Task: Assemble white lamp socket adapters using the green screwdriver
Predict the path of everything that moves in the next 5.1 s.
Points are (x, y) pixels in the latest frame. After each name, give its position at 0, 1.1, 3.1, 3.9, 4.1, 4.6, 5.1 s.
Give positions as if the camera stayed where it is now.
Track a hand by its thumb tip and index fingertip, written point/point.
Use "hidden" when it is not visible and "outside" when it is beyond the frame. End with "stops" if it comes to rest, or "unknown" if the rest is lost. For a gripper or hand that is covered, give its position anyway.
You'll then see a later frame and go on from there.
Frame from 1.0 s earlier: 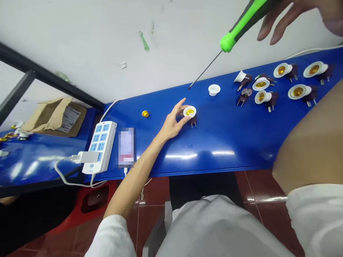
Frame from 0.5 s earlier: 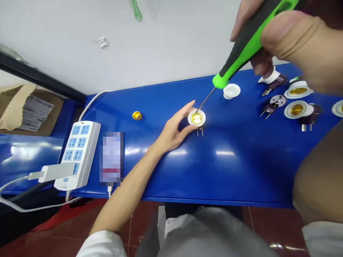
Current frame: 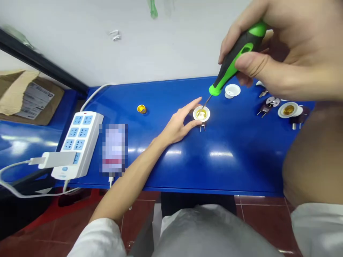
green and black screwdriver: (228, 70) (222, 99) (211, 115) hidden hidden hidden hidden
left hand: (203, 124)/(202, 97) (204, 122)/(204, 101) (206, 121)/(204, 102) (204, 121)/(201, 103) (204, 121)/(201, 103) (205, 121)/(201, 103) (204, 121)/(200, 106)
right hand: (241, 55)/(221, 50) (228, 97)/(245, 90) (238, 104)/(225, 102) unknown

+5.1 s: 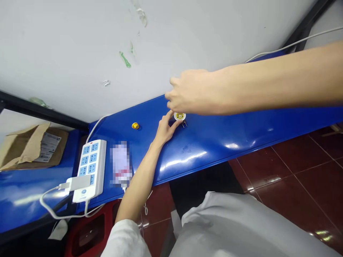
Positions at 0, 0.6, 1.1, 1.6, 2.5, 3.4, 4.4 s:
right hand: (190, 105)/(187, 105) (201, 106)/(194, 104) (192, 106)/(186, 104) (192, 111)/(184, 109) (194, 102)/(193, 97) (198, 103)/(193, 99) (203, 114)/(191, 112)

